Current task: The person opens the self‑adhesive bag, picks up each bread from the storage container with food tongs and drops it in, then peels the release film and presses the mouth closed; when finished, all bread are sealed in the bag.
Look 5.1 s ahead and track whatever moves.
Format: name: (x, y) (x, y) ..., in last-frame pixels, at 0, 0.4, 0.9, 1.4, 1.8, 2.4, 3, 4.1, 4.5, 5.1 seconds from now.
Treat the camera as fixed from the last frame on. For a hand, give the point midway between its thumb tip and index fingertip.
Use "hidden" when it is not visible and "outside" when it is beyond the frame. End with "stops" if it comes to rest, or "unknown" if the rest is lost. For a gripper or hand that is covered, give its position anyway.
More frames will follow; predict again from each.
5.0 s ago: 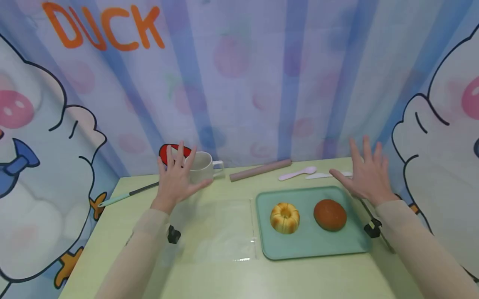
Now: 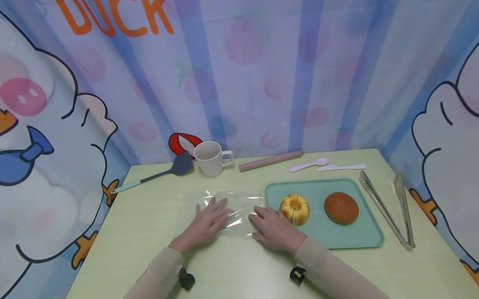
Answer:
metal food tongs: (394, 210) (394, 210) (394, 210) (394, 210) (394, 210) (394, 210) (394, 210) (392, 207) (391, 204) (396, 197)
right hand: (249, 219) (249, 220) (249, 219) (249, 217) (249, 209) (297, 189) (360, 192) (384, 210) (387, 205) (392, 193)

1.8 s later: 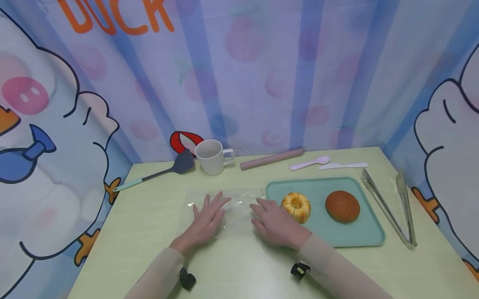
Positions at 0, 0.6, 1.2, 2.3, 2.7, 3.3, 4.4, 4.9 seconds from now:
metal food tongs: (395, 208) (395, 208) (395, 208) (393, 206) (393, 203) (398, 196) (374, 212) (370, 218)
right hand: (250, 207) (298, 187) (361, 190) (386, 208) (389, 204) (394, 192) (371, 209) (370, 215)

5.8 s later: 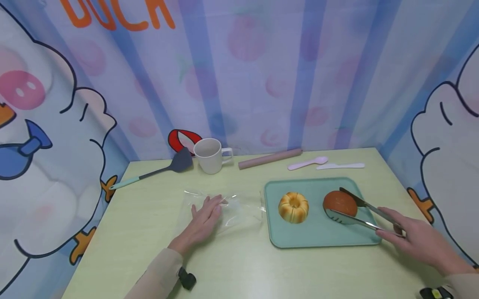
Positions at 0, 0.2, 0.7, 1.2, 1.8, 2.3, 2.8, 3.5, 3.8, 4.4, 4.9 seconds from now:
metal food tongs: (366, 217) (366, 217) (359, 208) (335, 198) (302, 198) (289, 203) (280, 206) (267, 209) (265, 210) (256, 208) (249, 207)
round brown bun: (340, 206) (340, 206) (333, 198) (306, 189) (273, 195) (263, 203) (256, 210) (243, 214) (243, 215) (233, 214) (228, 211)
left hand: (224, 200) (224, 201) (225, 200) (226, 200) (227, 200) (227, 199) (230, 199) (230, 198) (231, 198) (235, 199) (238, 200)
right hand: (364, 215) (365, 215) (360, 208) (335, 199) (304, 197) (292, 202) (281, 202) (268, 204) (267, 205) (256, 204) (250, 205)

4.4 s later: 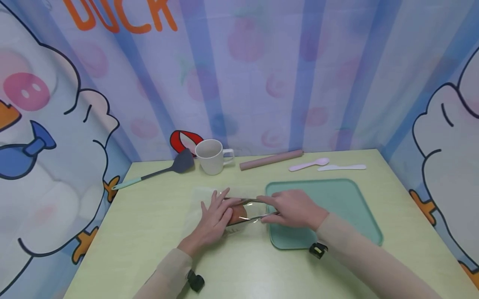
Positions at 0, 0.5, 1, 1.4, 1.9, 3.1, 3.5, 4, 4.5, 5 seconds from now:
metal food tongs: (257, 209) (250, 208) (247, 207) (257, 207) (280, 203) (325, 211) (324, 215) (324, 214) (325, 210) (315, 203)
round brown bun: (234, 214) (229, 212) stops
yellow fluted ring bread: (294, 207) (294, 207) (294, 207) (294, 207) (294, 207) (294, 207) (294, 207) (295, 206) (294, 201) (281, 195)
right hand: (257, 205) (251, 205) (249, 205) (260, 204) (282, 200) (328, 209) (328, 213) (328, 213) (328, 208) (319, 201)

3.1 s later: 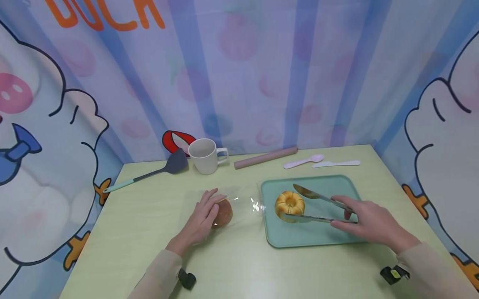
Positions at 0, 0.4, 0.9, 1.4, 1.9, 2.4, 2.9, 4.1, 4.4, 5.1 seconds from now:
metal food tongs: (320, 208) (319, 212) (319, 211) (320, 207) (310, 200) (296, 199) (287, 205) (278, 206) (275, 205) (288, 205)
yellow fluted ring bread: (290, 206) (290, 206) (289, 207) (288, 201) (275, 195) (260, 196) (253, 205) (248, 211) stops
right hand: (323, 206) (323, 211) (323, 211) (323, 206) (313, 198) (300, 198) (290, 202) (277, 201) (276, 200) (288, 202)

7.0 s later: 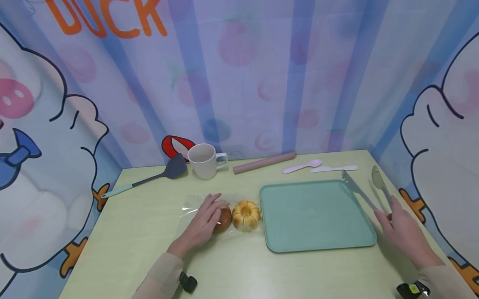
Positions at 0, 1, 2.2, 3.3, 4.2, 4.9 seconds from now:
clear plastic self-adhesive bag: (223, 216) (223, 216) (224, 217) (229, 217) (234, 213) (240, 214)
metal food tongs: (376, 202) (380, 206) (385, 213) stops
round brown bun: (221, 219) (221, 219) (221, 219) (221, 219) (230, 216) (236, 215)
yellow fluted ring bread: (245, 216) (245, 216) (245, 216) (247, 216) (241, 196) (242, 195)
left hand: (226, 203) (226, 203) (233, 195) (253, 194) (229, 172) (220, 181)
right hand: (373, 198) (375, 208) (304, 203) (248, 230) (260, 204) (267, 192)

